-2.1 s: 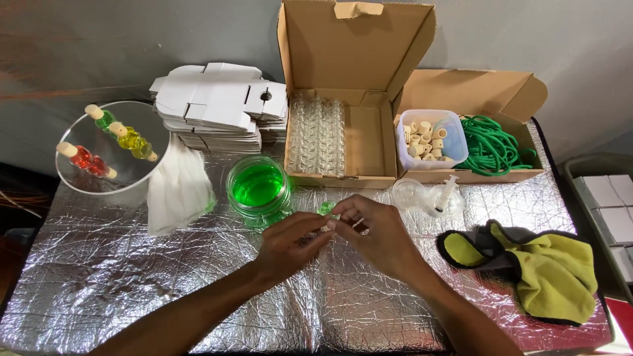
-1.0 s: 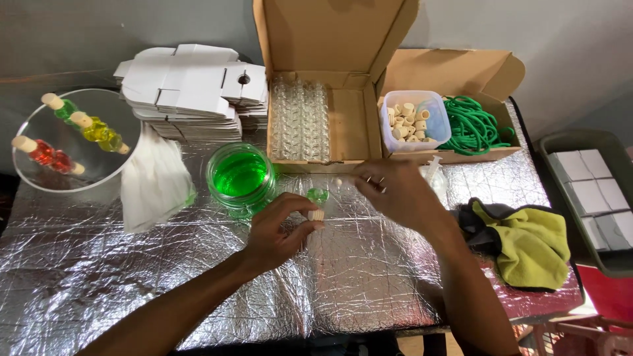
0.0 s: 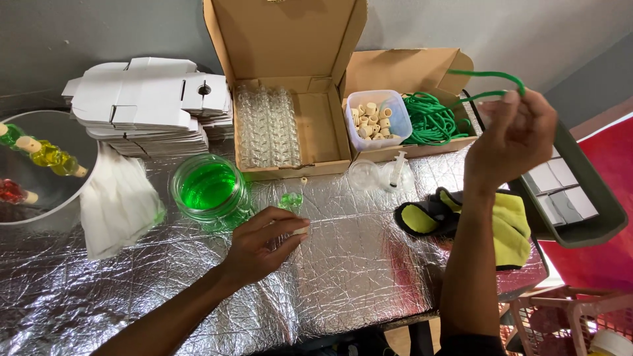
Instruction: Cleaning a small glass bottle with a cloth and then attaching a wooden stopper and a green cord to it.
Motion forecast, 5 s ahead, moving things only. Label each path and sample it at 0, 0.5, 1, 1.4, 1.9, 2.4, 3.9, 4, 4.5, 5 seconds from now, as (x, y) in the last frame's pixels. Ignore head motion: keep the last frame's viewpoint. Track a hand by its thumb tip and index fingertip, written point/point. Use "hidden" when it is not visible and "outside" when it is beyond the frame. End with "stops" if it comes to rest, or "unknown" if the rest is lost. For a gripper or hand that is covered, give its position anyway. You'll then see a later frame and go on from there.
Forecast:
wooden bottle stopper cap: (301, 230) (290, 224) (280, 213) (281, 211) (280, 213) (275, 213) (285, 208) stops
green cord: (502, 79) (456, 168) (325, 238) (320, 266) (307, 245) (304, 217) (313, 232) (318, 217) hidden hidden
left hand: (305, 238)/(306, 224) (292, 223)/(302, 209) (272, 210)/(290, 201) (282, 214)/(289, 197) (284, 218)/(283, 201) (285, 221)/(280, 199) (282, 216)/(283, 201) (282, 215)/(284, 203) (281, 215)/(285, 212) (282, 217)/(285, 218)
right hand: (516, 93)/(516, 95) (487, 165)/(492, 160) (338, 217)/(346, 212) (305, 239)/(308, 237) (297, 221)/(300, 216) (305, 207)/(289, 201) (304, 209)/(310, 219) (304, 210)/(309, 219) (305, 210)/(309, 221) (316, 215)/(311, 227)

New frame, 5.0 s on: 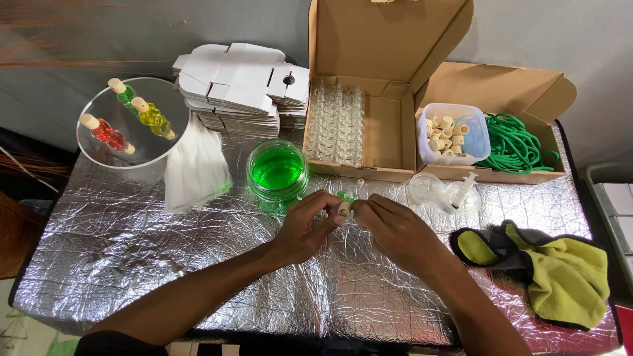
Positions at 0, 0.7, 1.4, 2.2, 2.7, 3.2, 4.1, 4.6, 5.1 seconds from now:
wooden bottle stopper cap: (344, 209) (340, 199) (346, 195) (347, 200) (343, 207) (341, 208) (344, 209) (343, 214) (348, 214)
green cord: hidden (394, 198) (394, 195) (366, 222) (368, 230) (354, 223) (347, 232) (351, 223) (344, 244)
left hand: (342, 213)/(343, 214) (337, 202)/(341, 206) (343, 199)/(342, 203) (346, 211)/(341, 210) (340, 216)/(349, 196) (341, 213)/(345, 196) (345, 214)/(348, 198) (349, 225)/(350, 206) (349, 220)/(354, 204)
right hand: (374, 219)/(368, 229) (366, 213)/(348, 204) (366, 208)/(352, 196) (369, 199)/(352, 189) (360, 214)/(346, 193) (361, 207)/(354, 184) (351, 210)/(350, 208) (499, 198)/(470, 191) (353, 228)/(363, 218)

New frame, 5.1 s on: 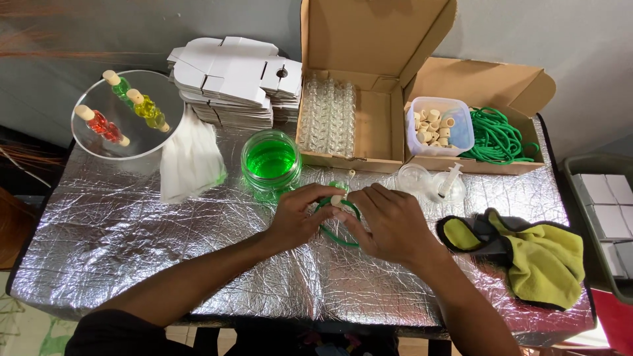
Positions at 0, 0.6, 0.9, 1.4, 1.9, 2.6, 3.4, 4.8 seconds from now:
green cord: (333, 227) (338, 222) (334, 223) (324, 218) (320, 221) (321, 214) (324, 221) (330, 234)
left hand: (339, 206)/(343, 191) (341, 213)/(339, 201) (338, 208)/(338, 196) (343, 220)/(337, 204) (332, 212)/(332, 201) (343, 224)/(341, 221) (343, 249)/(336, 207) (327, 211)/(340, 211)
right hand: (341, 212)/(351, 202) (368, 185)/(372, 192) (373, 192)/(373, 201) (339, 204)/(341, 194) (341, 210)/(342, 207) (353, 206)/(344, 196) (354, 215)/(337, 194) (335, 226)/(325, 189)

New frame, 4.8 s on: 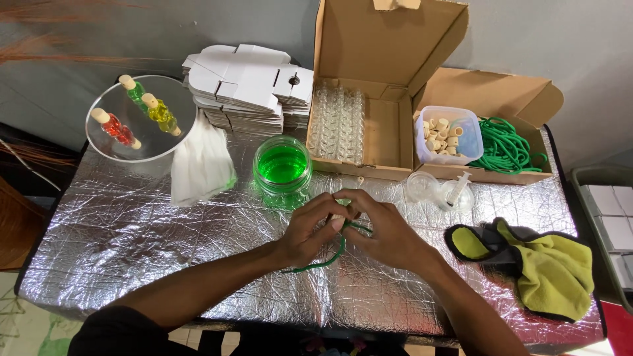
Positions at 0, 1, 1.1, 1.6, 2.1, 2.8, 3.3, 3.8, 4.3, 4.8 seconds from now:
wooden bottle stopper cap: hidden hidden hidden (335, 254) (332, 251) (328, 247) stops
green cord: (341, 240) (371, 220) (370, 218) (344, 227) (345, 218) (346, 212) (339, 217) (330, 219) (329, 219) (330, 224)
left hand: (339, 217)/(351, 217) (350, 232)/(359, 229) (348, 229)/(349, 230) (353, 235)/(354, 208) (349, 219)/(357, 208) (351, 221)/(360, 202) (346, 215)/(353, 200) stops
right hand: (346, 232)/(336, 195) (411, 212)/(401, 207) (407, 216)/(396, 213) (358, 232)/(354, 228) (377, 208)/(370, 202) (372, 206)/(368, 195) (361, 204)/(350, 195) (360, 212)/(358, 182) (375, 191)/(362, 183) (376, 199)/(355, 186)

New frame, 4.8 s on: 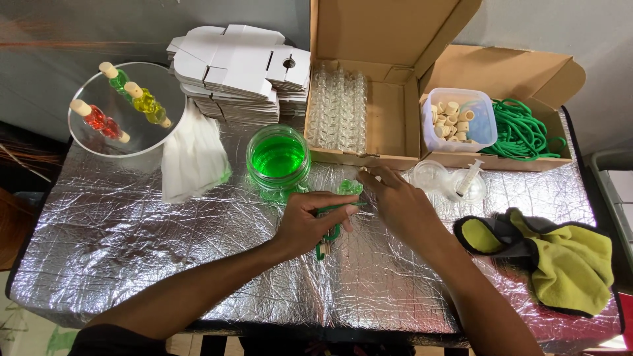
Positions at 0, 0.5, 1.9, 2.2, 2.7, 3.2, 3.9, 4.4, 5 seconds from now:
wooden bottle stopper cap: (325, 247) (325, 249) (325, 250) (325, 249) (325, 249) (325, 249) (325, 250) (326, 250) (323, 220)
green cord: (331, 222) (331, 224) (327, 225) (326, 225) (326, 225) (328, 226) (328, 228) (328, 211) (392, 187)
small wooden bead: (363, 170) hidden (360, 197) (355, 198) (352, 199) (351, 197) (347, 200) (347, 202) (348, 212)
left hand: (350, 210)/(357, 197) (353, 210)/(360, 200) (344, 201)/(352, 198) (341, 198)/(350, 195) (341, 197)/(349, 196) (341, 201)/(348, 199) (342, 203)/(341, 190) (352, 210)/(350, 194) (353, 218)/(350, 207)
right hand: (381, 192)/(357, 179) (383, 191)/(363, 174) (360, 199)/(356, 196) (358, 198)/(353, 198) (356, 194)/(351, 195) (356, 198)/(352, 189) (358, 198)/(348, 195) (354, 198)/(350, 196) (468, 158)/(455, 159)

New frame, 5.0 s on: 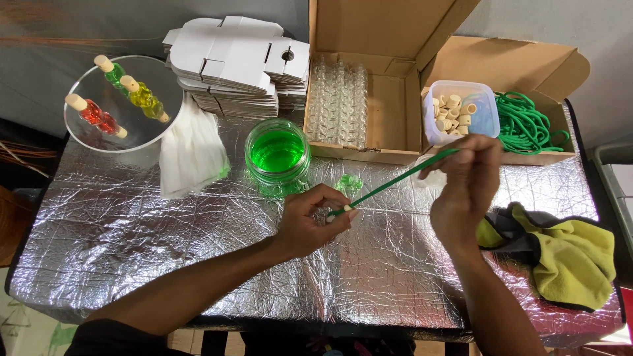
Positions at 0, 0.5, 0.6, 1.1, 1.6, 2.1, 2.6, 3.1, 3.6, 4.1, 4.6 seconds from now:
wooden bottle stopper cap: (322, 216) (335, 203) (335, 200) (338, 196) (338, 192) (342, 196) (344, 195) (345, 199) (347, 199) (346, 200) (348, 204)
green cord: (393, 182) (391, 218) (389, 225) (355, 200) (350, 194) (353, 196) (354, 195) (374, 193) (373, 193) (372, 196) (377, 198)
small wooden bead: (347, 208) (348, 202) (349, 201) (352, 196) (355, 195) (359, 198) (360, 194) (362, 198) (367, 195) (366, 198) (363, 200)
left hand: (352, 213)/(349, 202) (354, 209)/(351, 194) (356, 206)/(354, 190) (338, 200)/(349, 171) (341, 196)/(343, 182) (341, 196)/(341, 194) (346, 199)/(342, 195) (345, 201)/(345, 195) (346, 201)/(346, 196) (345, 201)/(344, 197) (349, 205)/(349, 200)
right hand: (470, 151)/(456, 154) (441, 190)/(433, 194) (427, 204)/(415, 198) (359, 212)/(358, 193) (363, 196)/(354, 193) (372, 196)/(364, 198) (374, 188)/(366, 194) (379, 190)/(375, 193) (388, 190)/(379, 192) (384, 193)/(380, 200) (368, 205)/(364, 199)

